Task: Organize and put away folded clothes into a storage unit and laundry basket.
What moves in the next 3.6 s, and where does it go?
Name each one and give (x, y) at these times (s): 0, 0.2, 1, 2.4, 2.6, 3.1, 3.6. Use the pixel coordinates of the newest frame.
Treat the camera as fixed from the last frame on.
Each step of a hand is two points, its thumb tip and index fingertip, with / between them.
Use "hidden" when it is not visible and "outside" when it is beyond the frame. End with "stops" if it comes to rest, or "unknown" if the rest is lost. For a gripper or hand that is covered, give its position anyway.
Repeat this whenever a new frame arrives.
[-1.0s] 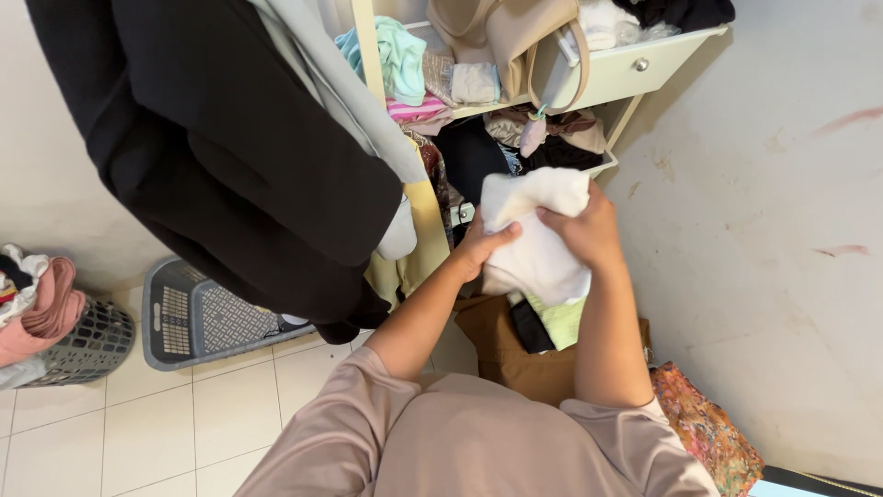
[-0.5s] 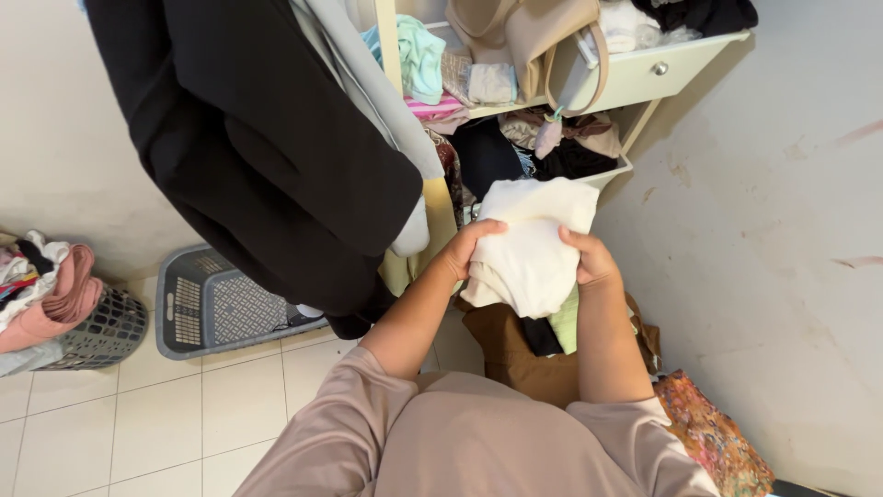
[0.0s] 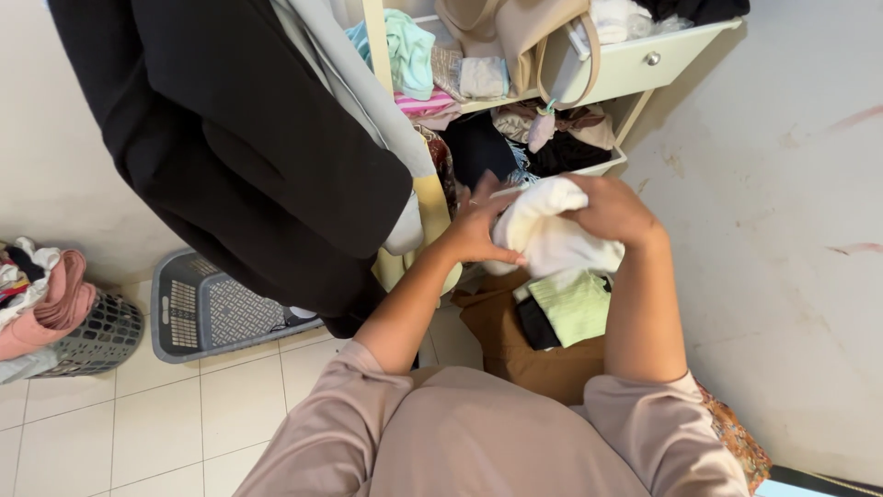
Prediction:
white garment: (555, 232) (545, 251) (524, 200) (501, 224) (493, 226) (494, 230) (500, 242)
mint green garment with anchor print: (403, 52) (403, 52) (403, 52) (481, 161) (482, 162) (484, 168) (492, 182)
grey-beige patterned cloth: (446, 69) (446, 69) (446, 69) (446, 69) (446, 69) (441, 43) (536, 71)
left hand: (521, 259)/(513, 191) (523, 251)/(520, 240) (500, 240)/(509, 198) (463, 167)/(476, 161) (474, 171)/(471, 158) (469, 175)/(464, 167) (472, 185)/(479, 179)
right hand: (563, 210)/(551, 182) (560, 210)/(556, 183) (562, 179)/(543, 174) (499, 207)/(483, 156) (487, 213)/(493, 161) (435, 60)/(448, 32) (561, 93)/(557, 81)

